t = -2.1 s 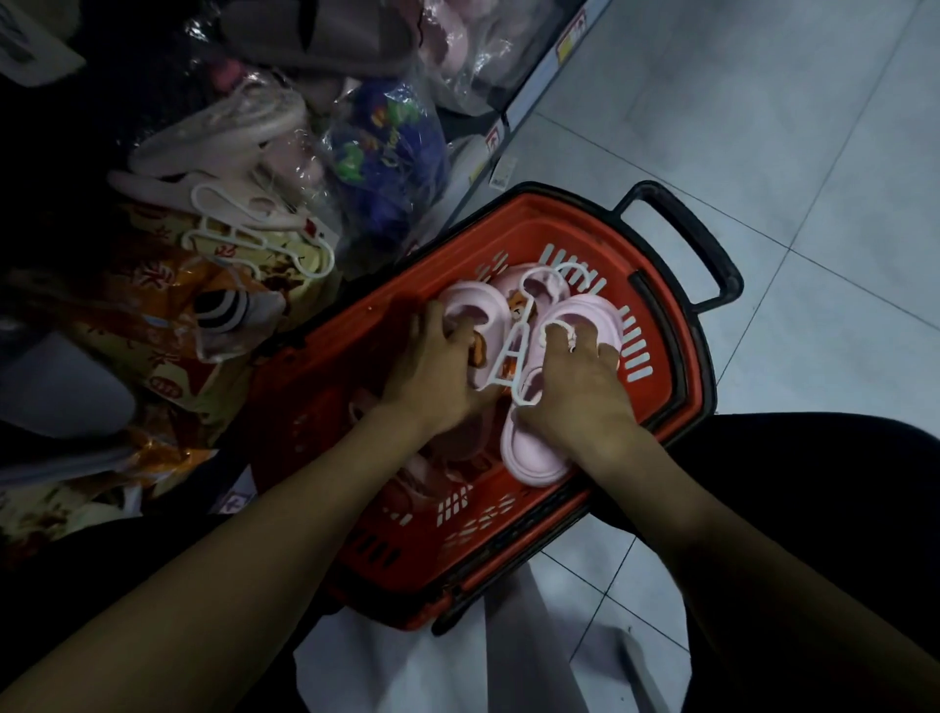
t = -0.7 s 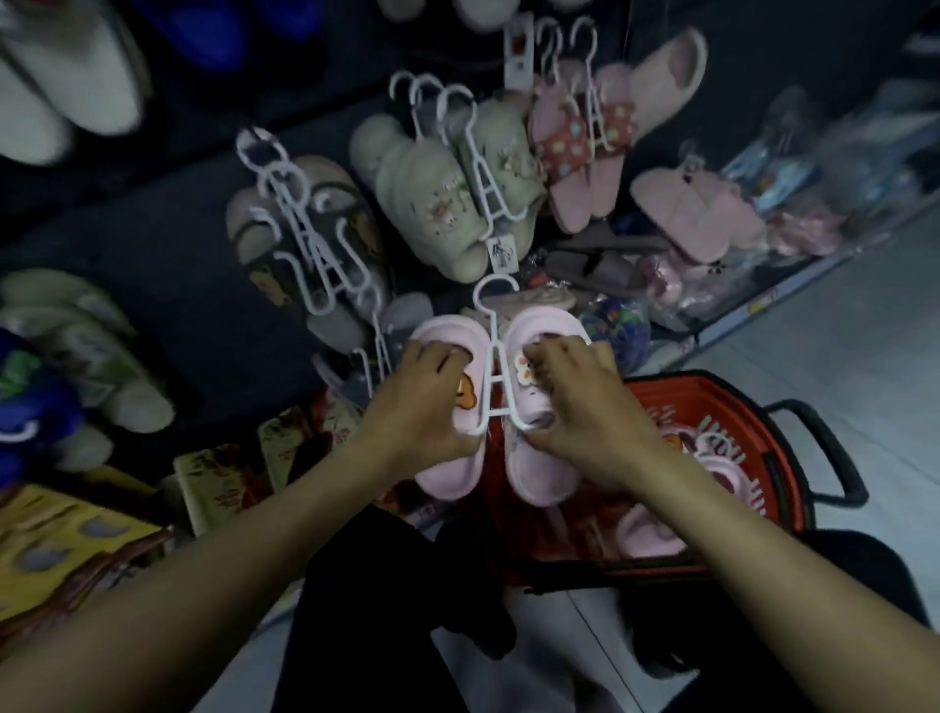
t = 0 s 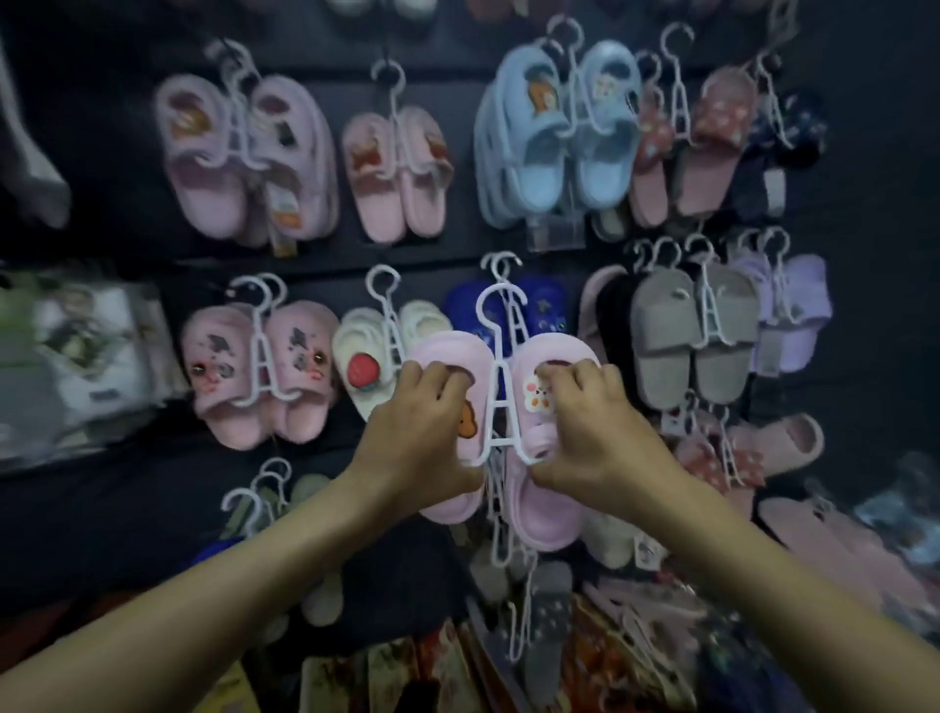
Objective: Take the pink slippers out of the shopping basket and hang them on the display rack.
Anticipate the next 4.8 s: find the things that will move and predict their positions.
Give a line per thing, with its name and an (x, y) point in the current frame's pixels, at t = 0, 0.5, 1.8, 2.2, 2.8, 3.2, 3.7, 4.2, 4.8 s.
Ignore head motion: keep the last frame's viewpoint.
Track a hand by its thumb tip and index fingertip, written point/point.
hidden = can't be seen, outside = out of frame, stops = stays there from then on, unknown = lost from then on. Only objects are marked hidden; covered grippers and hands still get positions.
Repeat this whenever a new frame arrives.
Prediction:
pink bear-charm slippers on hanger: (501, 429) (356, 369) (235, 154) (258, 172) (264, 178) (255, 170) (263, 177) (263, 177) hidden
left hand: (469, 477)/(462, 396) (301, 387)/(272, 315) (175, 109)/(124, 28) (232, 145)/(205, 106) (236, 171)/(204, 123) (211, 175)/(178, 96) (258, 188)/(238, 118) (547, 368)/(537, 308) outside
right hand: (534, 454)/(540, 371) (348, 385)/(359, 305) (203, 99)/(215, 9) (250, 144)/(235, 63) (268, 166)/(258, 103) (269, 161)/(244, 75) (318, 191)/(313, 124) (584, 353)/(588, 308) outside

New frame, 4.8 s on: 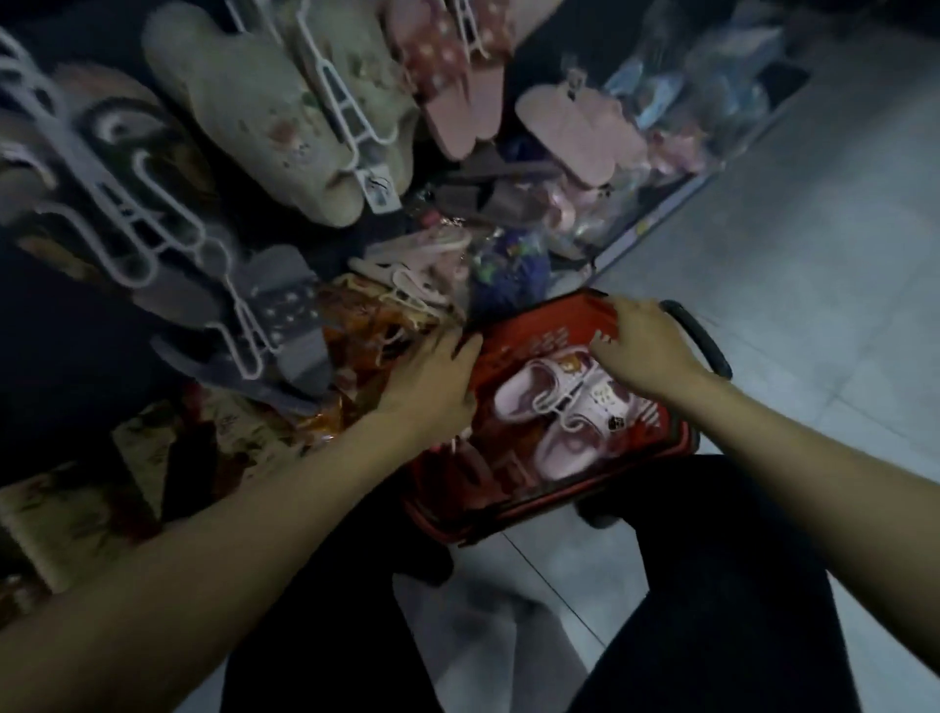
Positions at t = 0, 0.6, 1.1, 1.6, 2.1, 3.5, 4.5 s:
pink bear-charm slippers on hanger: (566, 407) (572, 387) (575, 391) (542, 403) (541, 408) (487, 369) hidden
left hand: (473, 389)/(475, 326) (522, 400)/(540, 360) (556, 394)/(588, 355) (528, 424)/(524, 369) (523, 431)/(515, 381) (451, 388)/(453, 319) unknown
right hand: (589, 341)/(600, 316) (579, 422)/(610, 378) (576, 425)/(588, 380) (563, 433)/(556, 379) (555, 441)/(559, 383) (508, 399)/(495, 311) unknown

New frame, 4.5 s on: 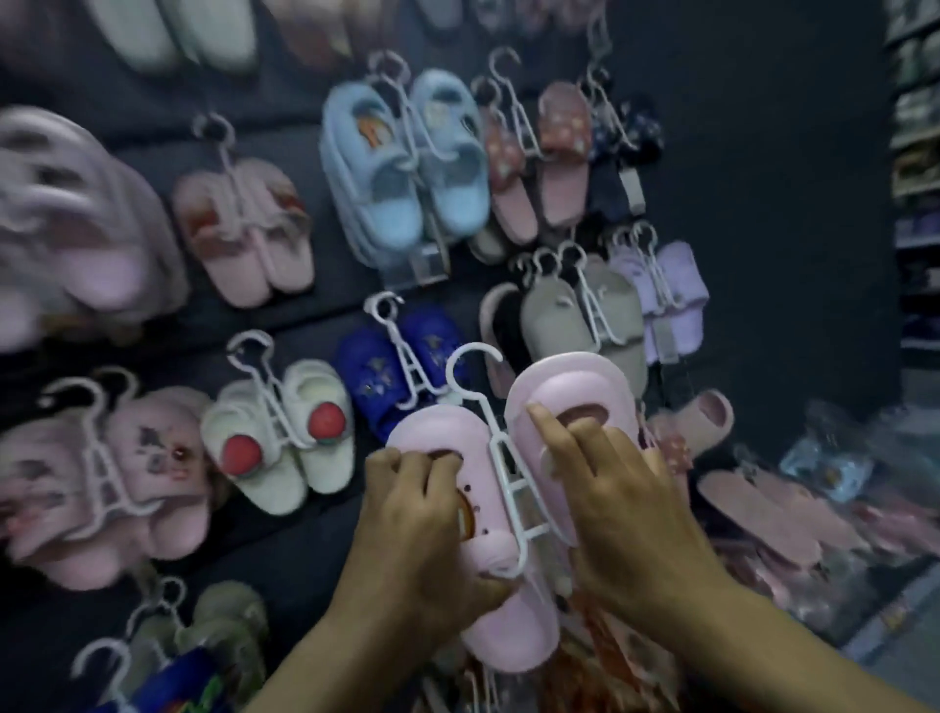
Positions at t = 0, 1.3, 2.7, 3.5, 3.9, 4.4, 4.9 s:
pink bear-charm slippers on hanger: (517, 500) outside outside outside outside hidden hidden
left hand: (511, 581)/(453, 477) outside outside (3, 246)/outside (340, 381)/(317, 315) outside/(637, 657) outside
right hand: (581, 564)/(541, 410) outside outside (89, 268)/(43, 149) (387, 365)/(381, 285) outside/(733, 650) outside

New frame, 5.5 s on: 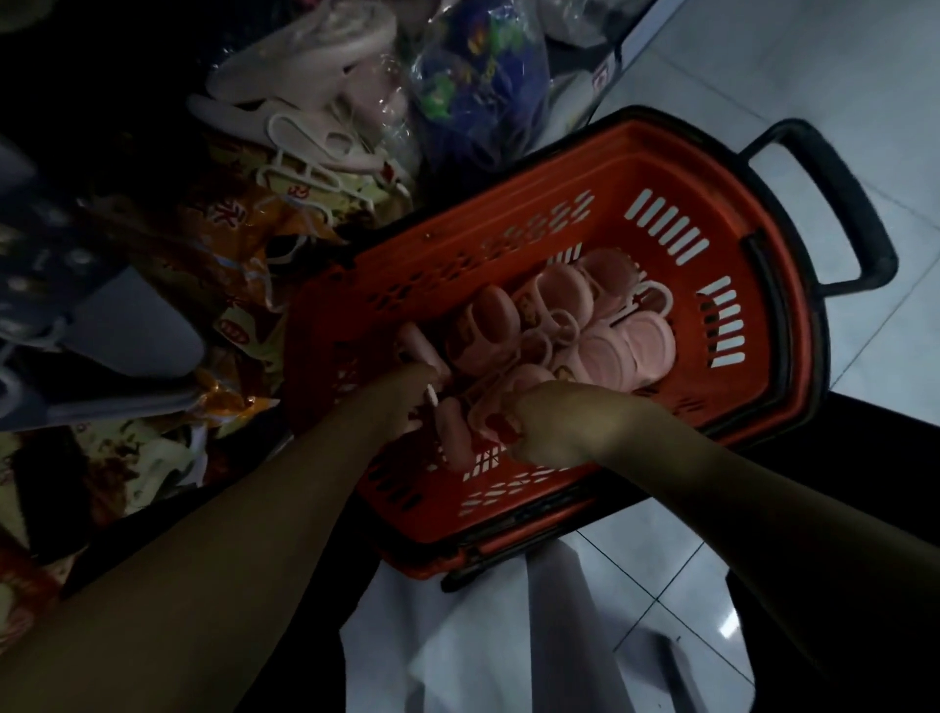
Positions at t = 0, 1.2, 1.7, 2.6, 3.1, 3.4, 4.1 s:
pink peach-decorated slippers on hanger: (435, 394) (569, 315) (569, 320) (294, 429) hidden hidden hidden
left hand: (443, 375)/(447, 380) (510, 305)/(534, 233) (524, 314)/(576, 251) (328, 426)/(179, 258) unknown
right hand: (507, 430)/(503, 407) (635, 288)/(689, 253) (580, 366)/(631, 297) (462, 390)/(397, 215) unknown

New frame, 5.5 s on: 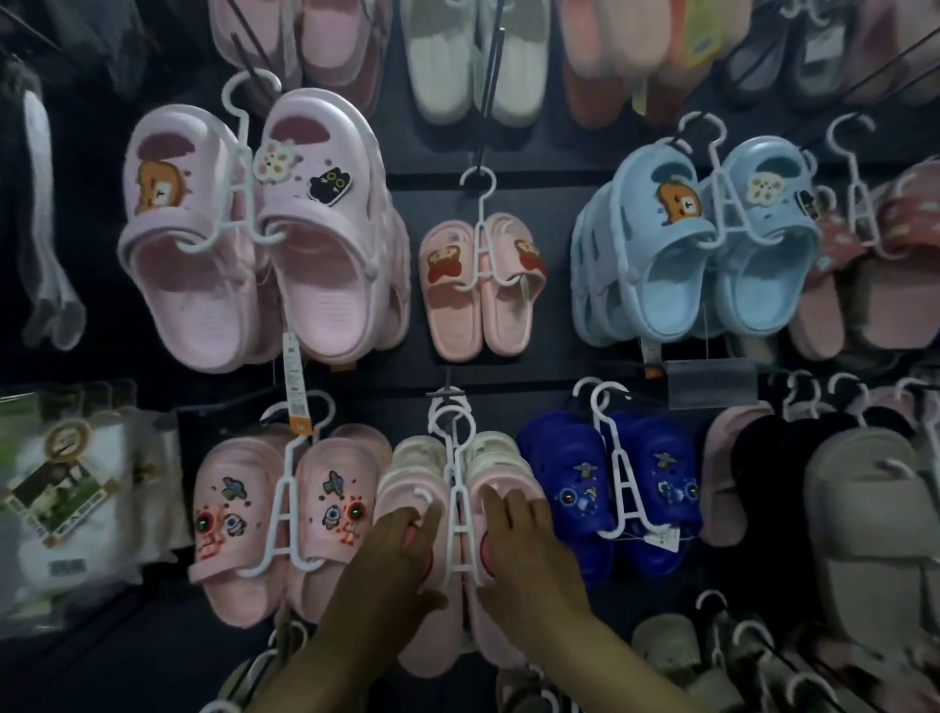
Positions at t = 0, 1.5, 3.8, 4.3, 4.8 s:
pink peach-decorated slippers on hanger: (460, 562) (432, 502) stops
left hand: (456, 587)/(438, 484) outside unknown
right hand: (479, 566)/(483, 476) outside/(721, 710) outside outside outside

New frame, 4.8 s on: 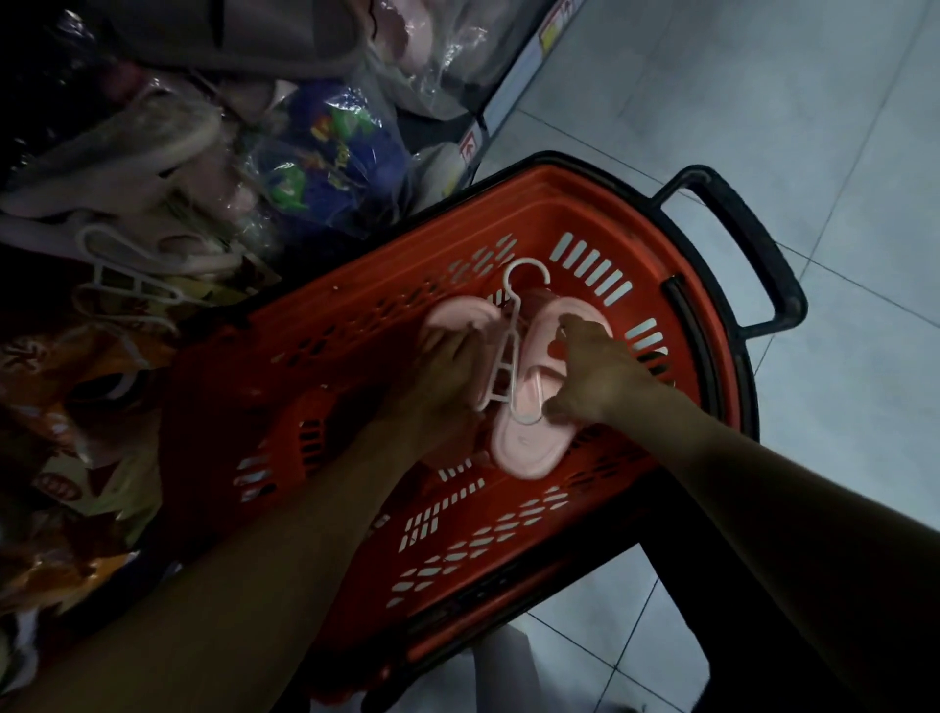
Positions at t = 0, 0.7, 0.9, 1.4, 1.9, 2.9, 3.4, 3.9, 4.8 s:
pink cartoon-girl slippers on hanger: (507, 382) (426, 414) (343, 465) hidden hidden hidden hidden hidden hidden
left hand: (478, 395)/(475, 343) (400, 462)/(361, 362) (319, 512)/(235, 361) unknown
right hand: (542, 412)/(562, 313) (497, 430)/(443, 337) (433, 475)/(355, 337) unknown

